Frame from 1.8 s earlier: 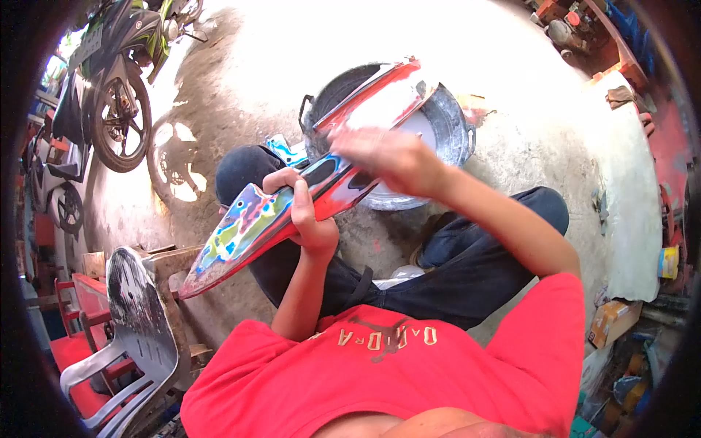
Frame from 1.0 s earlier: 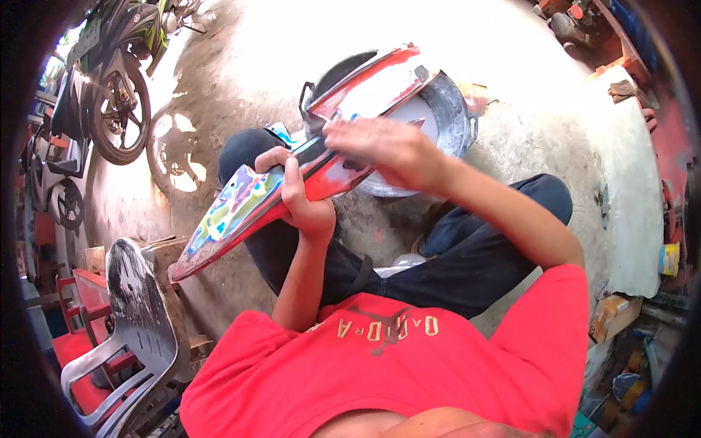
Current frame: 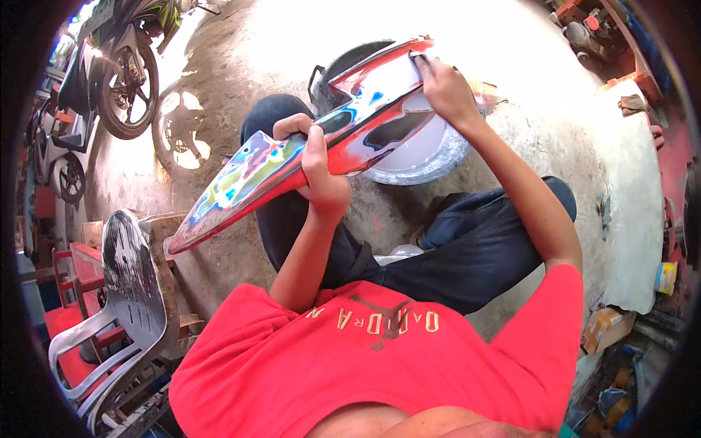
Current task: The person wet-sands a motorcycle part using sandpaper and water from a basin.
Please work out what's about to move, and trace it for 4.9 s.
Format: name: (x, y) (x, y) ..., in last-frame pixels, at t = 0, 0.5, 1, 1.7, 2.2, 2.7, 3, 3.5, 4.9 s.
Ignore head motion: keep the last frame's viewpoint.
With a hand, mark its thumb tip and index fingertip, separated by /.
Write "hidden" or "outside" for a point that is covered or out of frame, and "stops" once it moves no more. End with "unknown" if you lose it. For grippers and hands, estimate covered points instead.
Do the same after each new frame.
red multicolored motorcycle fairing panel: (331, 136) (333, 130) (336, 119) (347, 126) (348, 140) (343, 142) (334, 133) (329, 130) (335, 139)
small dark gray sandpaper piece: (417, 58) (407, 76) (373, 82) (410, 66) hidden hidden hidden (363, 93) hidden
left hand: (323, 136)/(317, 134) (326, 138)/(313, 123) (300, 129)/(295, 109) (322, 136)/(313, 117) (336, 147)/(336, 137) (334, 156)/(330, 142) (317, 137)/(308, 124) (297, 131)/(294, 113) (324, 141)/(318, 132)
right hand: (415, 66)/(408, 54) (413, 80)/(404, 65) (395, 108)/(376, 80) (417, 82)/(410, 69) (397, 102)/(378, 82) (397, 120)/(369, 98) (389, 117)/(367, 92) (396, 113)/(372, 91) (387, 124)/(355, 106)

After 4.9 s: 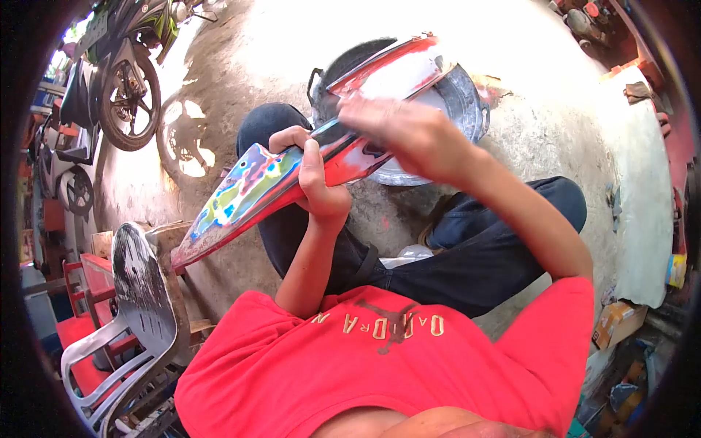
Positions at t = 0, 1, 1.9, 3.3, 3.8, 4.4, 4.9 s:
red multicolored motorcycle fairing panel: (329, 147) (327, 127) (342, 127) (331, 114) (338, 119) (336, 118) (328, 118)
small dark gray sandpaper piece: hidden (406, 66) (420, 68) (368, 79) (367, 81) (374, 69) (357, 100)
left hand: (317, 150)/(311, 141) (277, 117)/(289, 115) (374, 103)/(366, 90) (287, 115)/(325, 86) (285, 123)/(333, 87) (270, 128)/(318, 90) (262, 132)/(312, 91)
right hand: (382, 129)/(346, 112) (418, 77)/(410, 65) (420, 69)/(417, 67) (391, 106)/(370, 81) (388, 110)/(371, 80) (388, 87)/(372, 68) (381, 120)/(359, 98)

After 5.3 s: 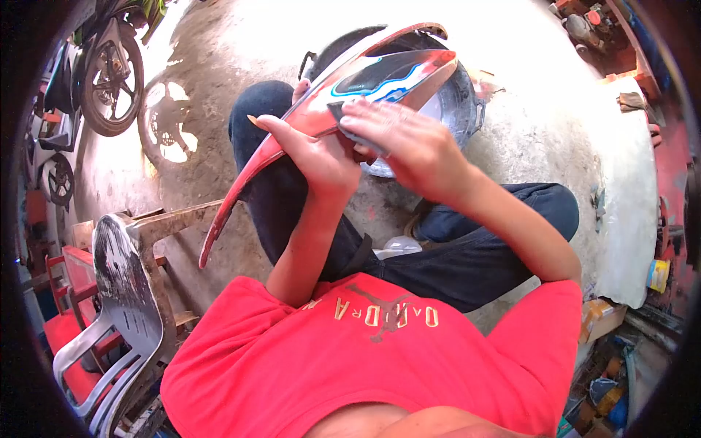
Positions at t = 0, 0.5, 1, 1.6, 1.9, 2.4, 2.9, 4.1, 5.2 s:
small dark gray sandpaper piece: (345, 123) (407, 56) (441, 50) (361, 128) (446, 54) (405, 73) (341, 112) (323, 141) (373, 72)
right hand: (387, 130)/(353, 112) (424, 77)/(411, 56) (434, 69)/(423, 54) (395, 113)/(367, 95) (438, 60)/(436, 55) (402, 98)/(384, 73) (382, 134)/(354, 112) (371, 136)/(338, 116) (369, 128)/(343, 96)

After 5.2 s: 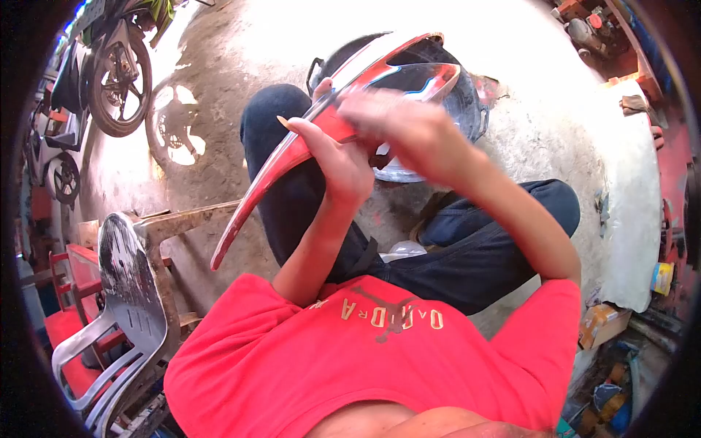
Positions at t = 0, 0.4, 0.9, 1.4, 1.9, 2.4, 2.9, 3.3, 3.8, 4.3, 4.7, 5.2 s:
red multicolored motorcycle fairing panel: (329, 115) (338, 110) (330, 108) (331, 104) (332, 108) (339, 110) (336, 96) (342, 112) (335, 111) stops
small dark gray sandpaper piece: (380, 77) (394, 60) (373, 90) (346, 131) (373, 89) (393, 60) (328, 126) (392, 83) (438, 58) (412, 68) (441, 71) (427, 66)
left hand: (272, 125)/(333, 77) (268, 123)/(324, 78) (254, 127)/(314, 80) (253, 128)/(309, 82) (253, 126)/(317, 80) (262, 126)/(329, 82) (271, 129)/(319, 86) (270, 126)/(326, 81) (257, 128)/(319, 83) stops
right hand: (376, 130)/(352, 99) (409, 80)/(397, 63) (396, 112)/(375, 87) (393, 142)/(363, 126) (431, 89)/(411, 70) (411, 79)/(396, 60) (363, 143)/(336, 119) (380, 105)/(360, 83) (436, 71)/(430, 60) (424, 83)/(417, 65) (441, 79)/(434, 63) (407, 107)/(391, 84)

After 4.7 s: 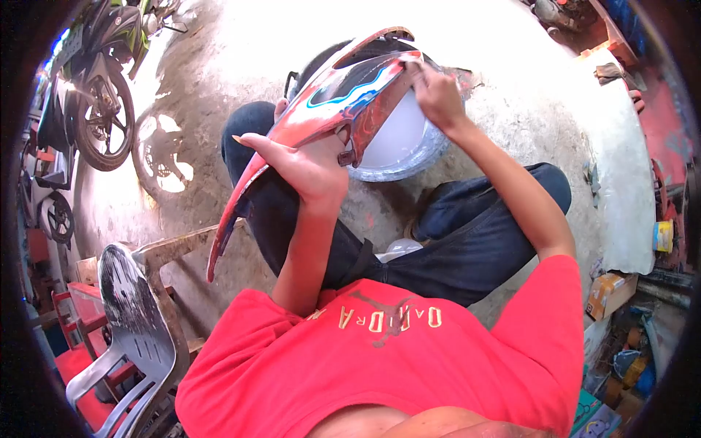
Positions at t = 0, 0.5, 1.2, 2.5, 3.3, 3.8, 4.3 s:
small dark gray sandpaper piece: (410, 67) (395, 63) (370, 58) (320, 130) (416, 64) (416, 67) (336, 132)
left hand: (235, 139)/(290, 92) (236, 142)/(291, 93) (241, 139)/(295, 91) (236, 140)/(290, 95) (228, 141)/(282, 94) (226, 141)/(283, 95) (226, 128)/(296, 78)
right hand: (410, 74)/(402, 60) (380, 104)/(362, 84) (383, 86)/(365, 68) (363, 128)/(333, 118) (422, 66)/(420, 68) (412, 73)/(408, 63) (363, 141)/(341, 129)

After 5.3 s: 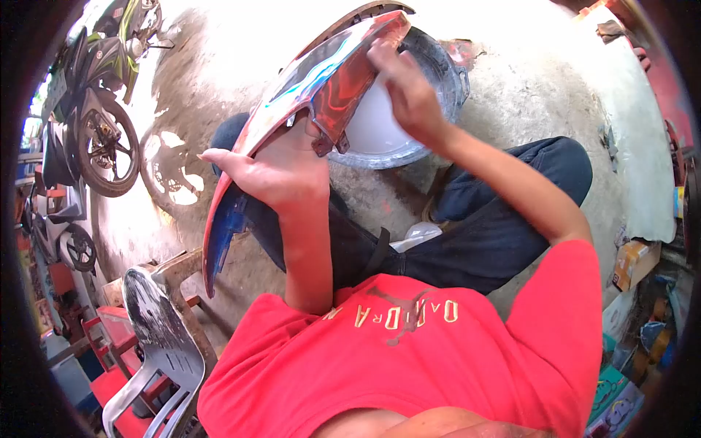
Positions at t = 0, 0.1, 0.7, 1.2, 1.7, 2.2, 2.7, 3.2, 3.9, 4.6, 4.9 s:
red multicolored motorcycle fairing panel: (287, 101) (284, 100) (282, 102) (281, 99) (282, 105) (290, 112) (282, 117) (299, 115) (292, 120) (276, 135) (287, 119)
small dark gray sandpaper piece: (323, 119) (323, 118) (386, 53) (321, 123) (361, 43) (370, 45) (377, 48) (384, 50) (387, 129) (282, 125) (286, 118)
left hand: (202, 157)/(272, 86) (201, 158)/(271, 88) (198, 161)/(262, 89) (199, 161)/(263, 92) (202, 158)/(258, 93) (263, 124)/(269, 92) (273, 125)/(265, 96) (268, 117)/(280, 90) (255, 120)/(271, 95) (237, 145)/(279, 95) (251, 140)/(281, 95)
right hand: (386, 77)/(368, 53) (370, 120)/(341, 100) (392, 74)/(381, 45) (355, 132)/(327, 118) (381, 60)/(362, 39) (349, 98)/(332, 75) (345, 113)/(315, 100) (394, 55)/(383, 50) (381, 139)/(387, 137) (323, 123)/(289, 112) (338, 131)/(295, 118)

